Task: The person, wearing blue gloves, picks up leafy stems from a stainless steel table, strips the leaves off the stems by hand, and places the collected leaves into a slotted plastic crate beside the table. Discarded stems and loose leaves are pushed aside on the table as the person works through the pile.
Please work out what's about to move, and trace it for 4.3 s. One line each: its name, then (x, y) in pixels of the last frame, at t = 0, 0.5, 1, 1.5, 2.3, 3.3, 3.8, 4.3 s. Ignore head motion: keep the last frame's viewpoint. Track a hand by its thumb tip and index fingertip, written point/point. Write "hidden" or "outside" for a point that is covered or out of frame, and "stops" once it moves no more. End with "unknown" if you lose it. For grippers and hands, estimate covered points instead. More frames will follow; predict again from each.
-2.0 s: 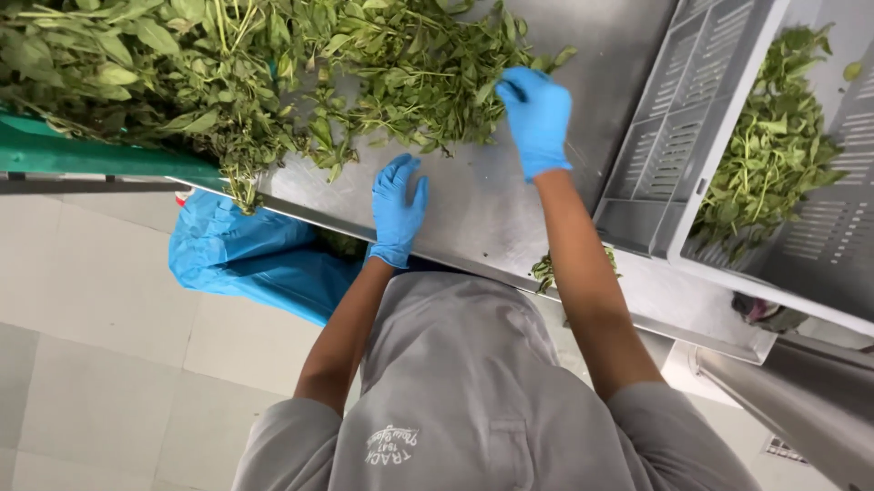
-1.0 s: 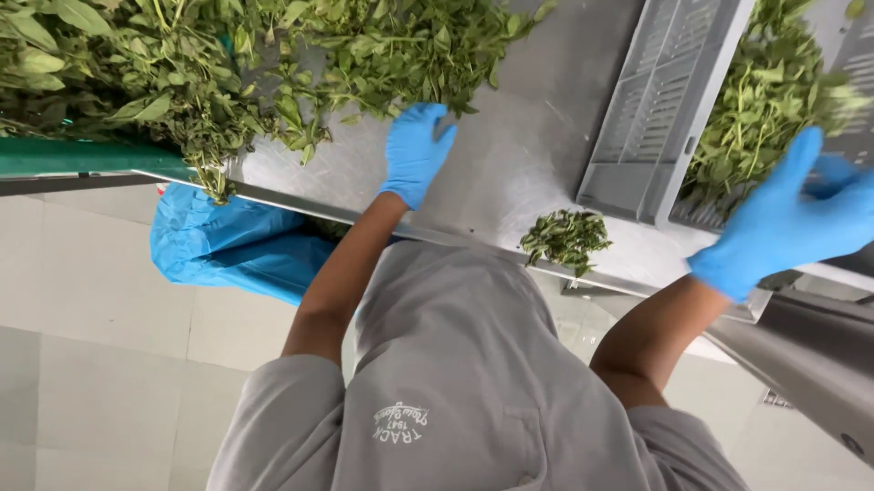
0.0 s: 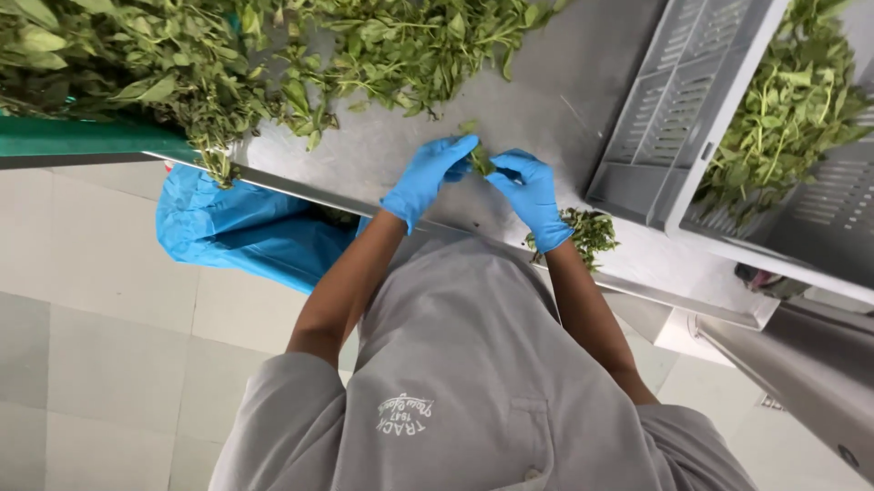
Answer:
leafy basil sprig: (478, 154) (473, 146) (511, 147) (528, 148) (598, 179) (633, 166) outside hidden
left hand: (468, 142)/(474, 146) (485, 147)/(486, 135) (480, 159)/(474, 141) (507, 186)/(502, 171) (488, 196)/(500, 189) (541, 200)/(533, 214) (536, 232)/(528, 207) (488, 41)/(490, 34)
right hand: (492, 173)/(494, 161) (494, 164)/(500, 140) (522, 160)/(522, 146) (537, 170)/(535, 161) (576, 217)/(568, 207) (622, 208)/(623, 197) (820, 187)/outside (626, 159)/(658, 137)

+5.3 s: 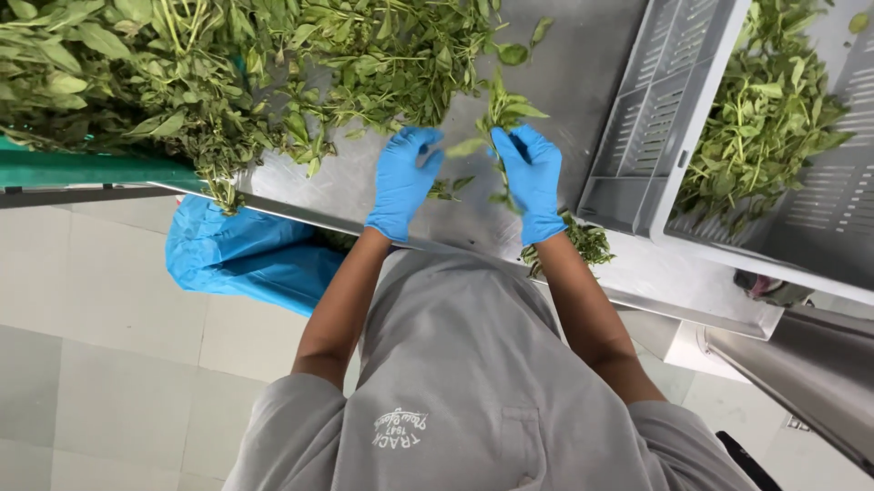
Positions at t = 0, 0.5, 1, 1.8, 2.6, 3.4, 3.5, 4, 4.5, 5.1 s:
basil sprig with pointed leaves: (501, 120) (491, 118) (512, 122) (635, 133) (601, 149) (607, 159) (643, 159) (635, 175) (660, 184) (646, 187)
left hand: (442, 152)/(441, 136) (472, 125)/(476, 103) (495, 138)/(488, 125) (558, 129)/(566, 93) (568, 145)/(576, 130) (502, 153)/(499, 157) (461, 130)/(462, 135) (503, 145)/(482, 77) (516, 184)/(517, 187) (512, 166)/(510, 132)
right hand: (498, 136)/(499, 139) (493, 134)/(499, 128) (508, 137)/(522, 138) (624, 149)/(629, 127) (576, 180)/(583, 151) (573, 176)/(582, 175) (596, 178)/(605, 180) (602, 187)/(612, 161) (618, 187)/(632, 167) (614, 203)/(605, 201)

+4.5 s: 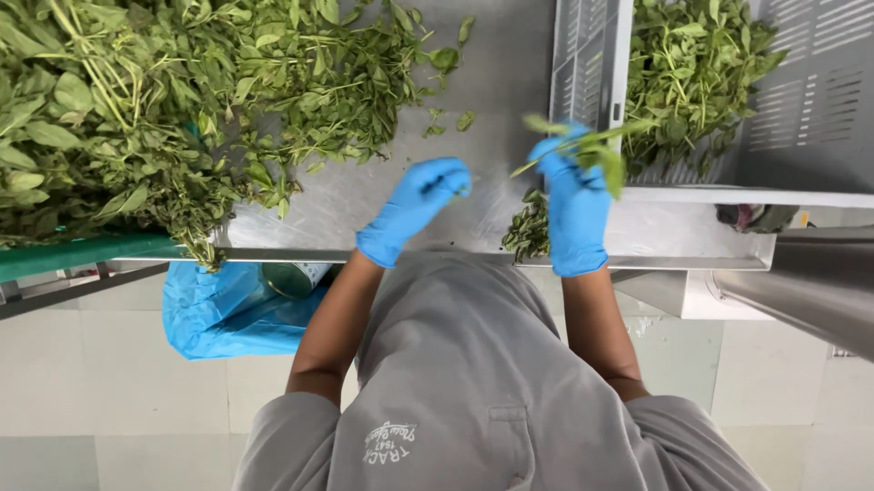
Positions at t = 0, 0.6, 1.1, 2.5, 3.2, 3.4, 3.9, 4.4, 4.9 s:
basil sprig with pointed leaves: (590, 143) (573, 149) hidden hidden hidden hidden hidden hidden hidden
thin basil sprig: hidden hidden hidden (423, 49) (423, 49) (452, 164) (468, 149) (466, 177) (512, 161)
left hand: (459, 179)/(463, 182) (452, 163)/(440, 133) (379, 195)/(374, 180) (362, 154)/(359, 147) (362, 154)/(360, 147) (394, 161)/(391, 152) (443, 154)/(435, 127) (448, 181)/(446, 146) (436, 174)/(438, 170)
right hand: (552, 157)/(560, 135) (550, 172)/(540, 172) (609, 138)/(659, 106) (439, 74)/(447, 34) (490, 189)/(490, 154) (471, 176)/(474, 156) (474, 158)/(472, 142) (480, 179)/(464, 164) (509, 161)/(502, 150)

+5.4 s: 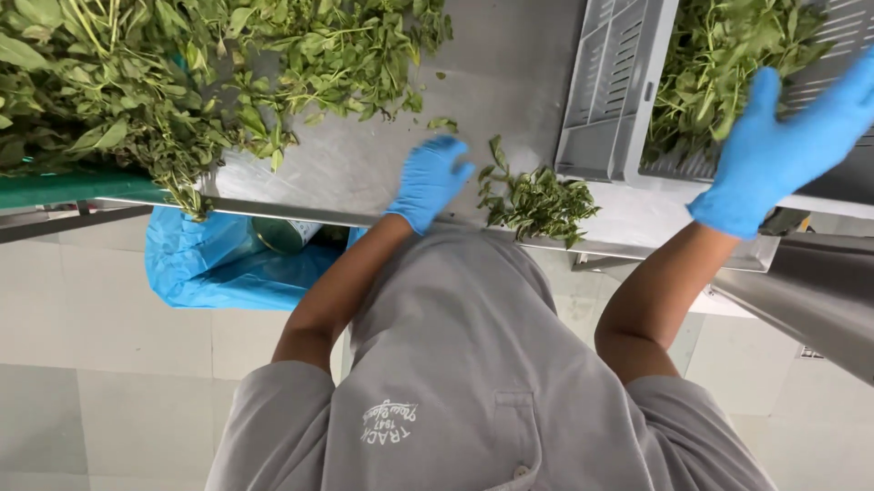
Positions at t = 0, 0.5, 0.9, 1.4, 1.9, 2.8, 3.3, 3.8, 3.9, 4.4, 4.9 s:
leafy basil sprig: hidden hidden (429, 18) (463, 43) (508, 103) (487, 128) (559, 208) hidden hidden hidden hidden
small leafy basil sprig: hidden hidden hidden hidden hidden hidden hidden hidden hidden (391, 8) (440, 77)
left hand: (471, 170)/(463, 154) (526, 205)/(529, 178) (433, 140)/(432, 132) (425, 88)/(405, 31) (475, 122)/(468, 97) (462, 144)/(482, 123) (488, 209)/(492, 205) (482, 167)/(474, 160) (433, 112)/(429, 113) (378, 23)/(372, 15) (415, 105)/(412, 87)
right hand: (769, 77)/(827, 66) (475, 132)/(476, 111) (428, 43)/(441, 30) (508, 62)/(509, 53) (545, 107)/(534, 99) (493, 145)/(500, 136) (574, 204)/(575, 209) (738, 95)/(846, 63) (742, 86)/(825, 51) (498, 123)/(516, 84) (458, 119)/(439, 115)

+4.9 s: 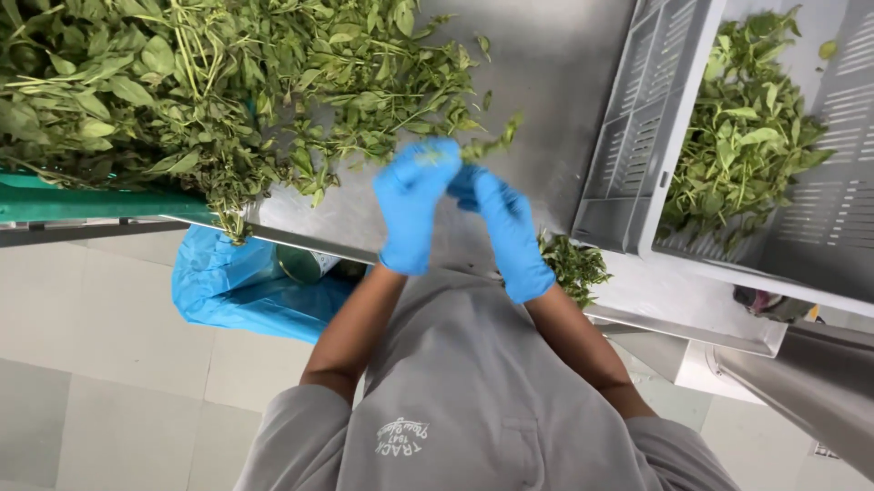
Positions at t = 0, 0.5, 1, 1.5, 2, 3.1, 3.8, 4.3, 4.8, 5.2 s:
small leafy basil sprig: (475, 147) (522, 190) (509, 215) (508, 285) (805, 143) hidden hidden hidden hidden hidden
wilted basil sprig: hidden hidden hidden hidden hidden (423, 140) (542, 223) (551, 226) stops
small basil leaf cluster: hidden hidden hidden hidden hidden hidden (443, 150) (443, 150) (449, 160) (469, 173)
left hand: (451, 168)/(450, 153) (487, 198)/(481, 160) (491, 220)/(492, 203) (490, 280)/(470, 301) (510, 261)/(503, 233) (391, 160)/(379, 128) (409, 156)/(399, 138) (399, 164)/(391, 137) (391, 172)/(386, 148) (378, 187)/(370, 155)
right hand: (486, 182)/(469, 177) (516, 206)/(501, 210) (505, 229)/(509, 215) (516, 301)/(522, 296) (788, 187)/(830, 174) (441, 136)/(436, 126) (534, 250)/(540, 234) (499, 216)/(506, 199) (448, 178)/(451, 158) (474, 184)/(479, 170)

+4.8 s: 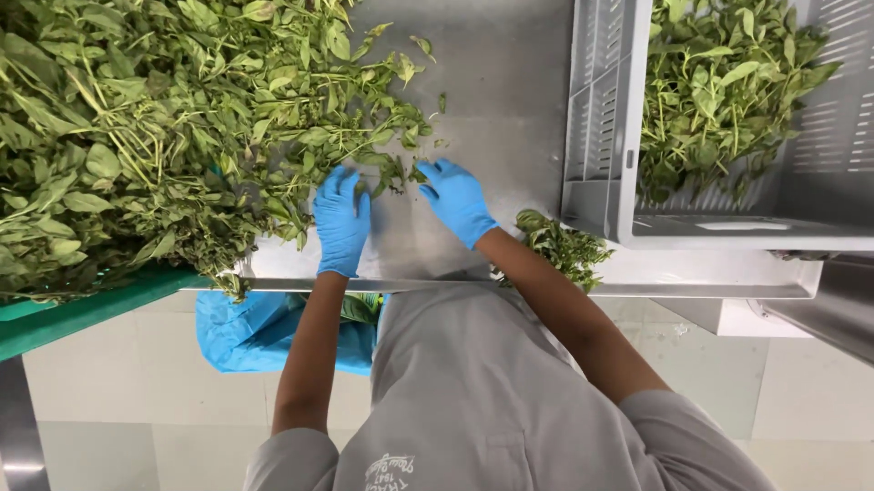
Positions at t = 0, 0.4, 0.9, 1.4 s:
small basil leaf cluster: (417, 173) (438, 183) stops
left hand: (367, 194)/(355, 173) (357, 212)/(342, 184) (278, 290)/(228, 275) (228, 339)/(172, 345)
right hand: (423, 188)/(422, 168) (451, 189)/(453, 173) (477, 196)/(482, 176) (657, 176)/(695, 159)

